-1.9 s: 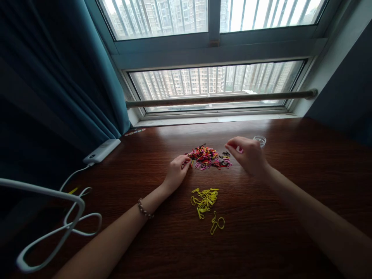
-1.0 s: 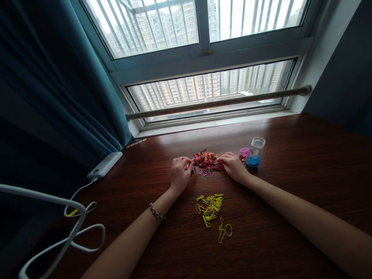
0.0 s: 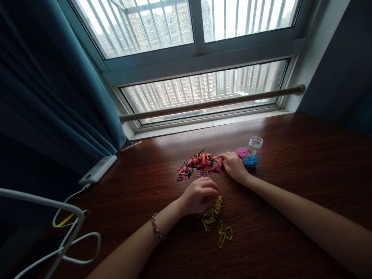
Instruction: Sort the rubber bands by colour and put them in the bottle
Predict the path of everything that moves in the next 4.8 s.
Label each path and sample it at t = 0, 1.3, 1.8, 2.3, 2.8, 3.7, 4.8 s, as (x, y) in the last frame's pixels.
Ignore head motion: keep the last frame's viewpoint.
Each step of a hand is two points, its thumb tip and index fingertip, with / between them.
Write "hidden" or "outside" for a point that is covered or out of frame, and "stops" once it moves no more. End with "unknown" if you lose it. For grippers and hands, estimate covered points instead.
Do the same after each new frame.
yellow rubber band: hidden hidden hidden hidden (196, 169) (189, 164) (209, 193)
left hand: (217, 197)/(219, 199) (196, 170)/(202, 167) (196, 170)/(201, 167) (194, 169)/(197, 168) (196, 171)/(200, 167) (192, 164)/(195, 161) (209, 200)/(209, 205)
right hand: (223, 160)/(218, 160) (208, 207)/(202, 206) (214, 173)/(207, 174) (217, 168)/(211, 168) (218, 165)/(213, 159) (214, 171)/(209, 171) (226, 160)/(222, 158)

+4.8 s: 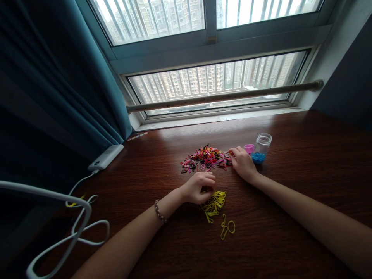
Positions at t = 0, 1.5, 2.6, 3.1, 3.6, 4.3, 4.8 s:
left hand: (213, 193)/(213, 198) (193, 160)/(198, 157) (192, 156)/(193, 154) (207, 175)/(213, 172) (210, 169)/(212, 159) (202, 161)/(201, 155) (193, 158)/(196, 154)
right hand: (232, 155)/(228, 153) (229, 156)/(225, 155) (216, 183)/(210, 180) (218, 164)/(212, 155) (220, 161)/(213, 155) (226, 155)/(225, 155) (226, 155)/(223, 155)

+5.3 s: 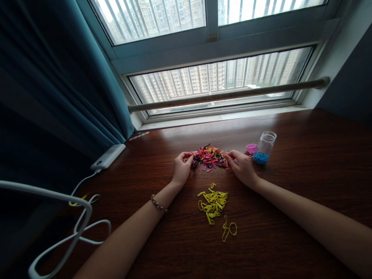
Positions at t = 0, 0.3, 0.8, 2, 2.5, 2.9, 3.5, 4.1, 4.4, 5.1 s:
left hand: (194, 156)/(193, 156) (193, 155)/(194, 153) (193, 155)/(193, 151) (200, 158)/(199, 160) (200, 161)/(204, 158) (200, 162)/(201, 162) (201, 164)/(201, 164) (199, 161)/(200, 161) (201, 160)/(202, 160) (206, 172)/(210, 171)
right hand: (226, 156)/(227, 160) (225, 159)/(226, 164) (216, 186)/(209, 183) (230, 153)/(226, 155) (215, 204)/(212, 205) (220, 173)/(217, 176) (225, 163)/(214, 159) (224, 165)/(213, 159) (224, 162)/(214, 157) (226, 156)/(229, 155)

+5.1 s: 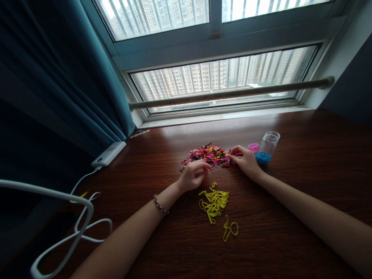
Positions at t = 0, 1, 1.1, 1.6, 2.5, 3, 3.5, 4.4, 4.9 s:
yellow rubber band: hidden hidden hidden hidden hidden hidden hidden (218, 153) (214, 170)
left hand: (207, 171)/(212, 170) (199, 158)/(201, 156) (199, 159)/(201, 157) (201, 162)/(203, 155) (200, 157)/(202, 155) (216, 188)/(224, 187) (200, 160)/(205, 157) (203, 163)/(205, 163) (202, 161)/(203, 158)
right hand: (228, 155)/(230, 155) (227, 159)/(223, 160) (228, 157)/(223, 159) (221, 178)/(211, 173) (226, 161)/(217, 160) (233, 155)/(224, 153) (223, 176)/(213, 172) (225, 162)/(217, 156) (220, 175)/(215, 175)

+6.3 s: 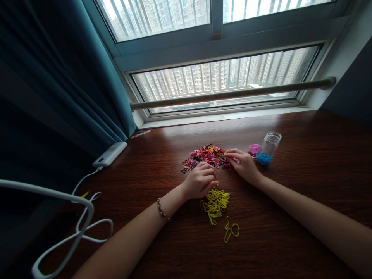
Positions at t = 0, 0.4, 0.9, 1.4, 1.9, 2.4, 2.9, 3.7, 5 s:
yellow rubber band: hidden hidden hidden hidden hidden (199, 158) (197, 158) (194, 156) (217, 180)
left hand: (217, 183)/(217, 187) (193, 154)/(195, 156) (194, 156)/(196, 154) (192, 160)/(196, 155) (196, 159)/(196, 160) (198, 159)/(198, 158) (195, 158)/(196, 158) (194, 155)/(193, 154) (193, 154)/(193, 155)
right hand: (228, 158)/(223, 157) (228, 158)/(226, 155) (220, 182)/(214, 181) (225, 161)/(219, 156) (227, 158)/(221, 157) (230, 155)/(227, 154) (231, 153)/(227, 155) (219, 192)/(214, 193) (229, 158)/(228, 158)

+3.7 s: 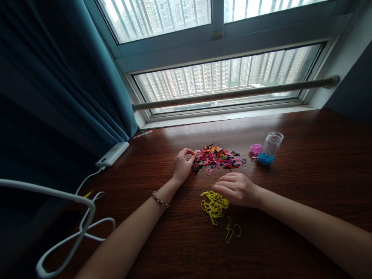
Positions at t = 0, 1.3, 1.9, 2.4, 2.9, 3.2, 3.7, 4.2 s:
yellow rubber band: (195, 156) (218, 180) stops
yellow rubber band: hidden hidden (229, 153) (231, 154) (234, 169) (234, 169) (216, 189) hidden
right hand: (220, 193)/(215, 194) (230, 158)/(229, 158) (234, 156)/(230, 153) (232, 155)/(230, 154) (232, 156)/(229, 152) (232, 156)/(230, 153) (218, 187)/(219, 190) (224, 166)/(220, 161)

